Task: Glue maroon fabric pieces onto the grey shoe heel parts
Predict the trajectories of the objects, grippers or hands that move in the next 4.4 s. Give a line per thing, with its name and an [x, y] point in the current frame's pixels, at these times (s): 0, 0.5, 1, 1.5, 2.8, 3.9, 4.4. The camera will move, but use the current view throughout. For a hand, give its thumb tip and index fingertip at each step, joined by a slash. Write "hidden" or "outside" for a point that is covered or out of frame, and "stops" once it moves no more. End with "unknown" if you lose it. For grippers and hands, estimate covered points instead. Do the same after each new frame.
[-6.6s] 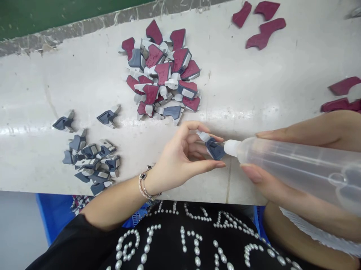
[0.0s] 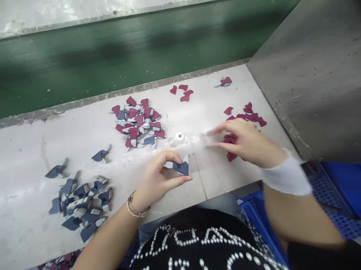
grey shoe heel part: [180, 167] [185, 165] [181, 161] [184, 162] [177, 155] [181, 161] [181, 161]
maroon fabric piece: hidden [214, 149] [207, 150] [201, 153] [179, 162] [182, 163] [182, 167]
left hand: [191, 179]/[180, 164] [192, 175]/[186, 162] [189, 170]/[182, 157] [189, 170]/[183, 159] [182, 163]/[173, 156] [189, 172]/[181, 162] [188, 172]/[182, 165]
right hand: [206, 144]/[209, 134] [211, 142]/[219, 145] [210, 142]/[207, 142] [201, 153]/[198, 158] [183, 159]/[181, 165] [181, 160]/[187, 159] [180, 159]/[188, 165]

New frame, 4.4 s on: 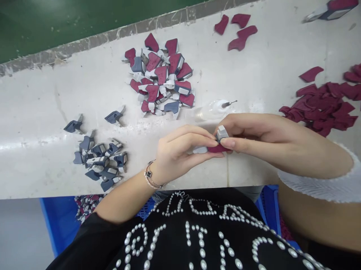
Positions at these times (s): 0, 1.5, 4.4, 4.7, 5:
clear glue bottle with needle tip: [213, 110] [213, 110] [241, 87] [280, 112] hidden
grey shoe heel part: [217, 142] [217, 146] [198, 75] stops
maroon fabric piece: [217, 149] [218, 151] [198, 71] stops
grey shoe heel part: hidden hidden hidden [112, 141] [179, 148]
left hand: [224, 158]/[219, 148] [221, 150]/[216, 146] [111, 159]/[107, 146] [114, 145]/[110, 136] [175, 157]/[171, 136]
right hand: [218, 139]/[224, 148] [229, 151]/[203, 145] [221, 105]/[215, 89] [275, 120]/[254, 100] unknown

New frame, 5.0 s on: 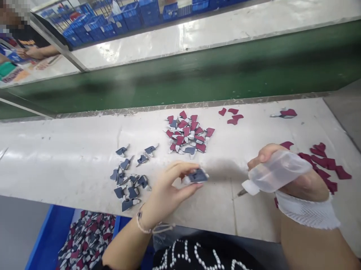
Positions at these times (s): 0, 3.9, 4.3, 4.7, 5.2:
clear glue bottle with needle tip: [276, 172] [249, 174] [246, 173] [239, 163] [233, 154]
grey shoe heel part: [197, 176] [213, 175] [215, 179] [210, 173] [209, 177]
left hand: [194, 182]/[193, 167] [214, 184]/[218, 163] [216, 188]/[221, 166] [210, 183]/[210, 168] [210, 190]/[206, 173]
right hand: [292, 179]/[257, 162] [236, 183]/[242, 173] [230, 177]/[237, 171] unknown

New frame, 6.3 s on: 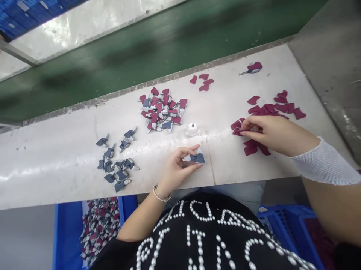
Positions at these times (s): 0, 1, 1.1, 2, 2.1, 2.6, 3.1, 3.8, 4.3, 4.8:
grey shoe heel part: [197, 157] [192, 159] [194, 160] [194, 160] [194, 160] [197, 165] [195, 162] [201, 186] [189, 191] [178, 195]
maroon fabric piece: [237, 132] [195, 162] [197, 162] [195, 164] [195, 163] [199, 168] [196, 165] [205, 192] [192, 197] [179, 202]
left hand: [203, 165]/[195, 157] [192, 167]/[190, 158] [191, 168]/[189, 158] [198, 169]/[193, 162] [199, 170]/[193, 162] [201, 174]/[196, 166] [198, 172]/[192, 163] [219, 205]/[212, 188] unknown
right hand: [241, 130]/[245, 132] [198, 163]/[202, 163] [198, 163]/[202, 162] [193, 162]/[200, 164] [193, 161]/[201, 164] [193, 160]/[199, 167] [198, 162]/[188, 152] [204, 193]/[192, 189] unknown

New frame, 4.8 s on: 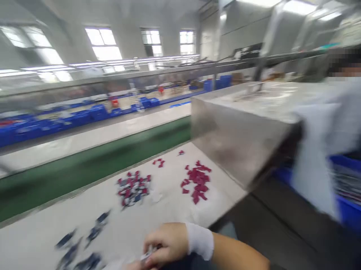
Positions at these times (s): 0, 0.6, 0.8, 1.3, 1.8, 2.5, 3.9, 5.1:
clear glue bottle with needle tip: [156, 197] [158, 194] [163, 192] [164, 187] [166, 190] [167, 198] [168, 200] hidden
grey shoe heel part: [148, 256] [135, 197] [137, 206] stops
maroon fabric piece: [149, 261] [136, 195] [136, 204] stops
grey shoe heel part: [94, 233] [94, 233] [98, 234] [144, 214] [159, 217] [161, 222] [158, 223] [155, 226]
left hand: [181, 233]/[179, 234] [130, 196]/[128, 208] [105, 227]/[99, 229] [140, 217]/[138, 216] [155, 218]/[157, 214] [156, 220]/[163, 214] [151, 220]/[158, 213] [149, 226]/[154, 215]
right hand: outside/[147, 259] [153, 200]/[158, 194] [158, 196]/[162, 189] [164, 187]/[163, 188] [162, 204]/[162, 195] [157, 210]/[164, 202] [159, 212]/[165, 206] unknown

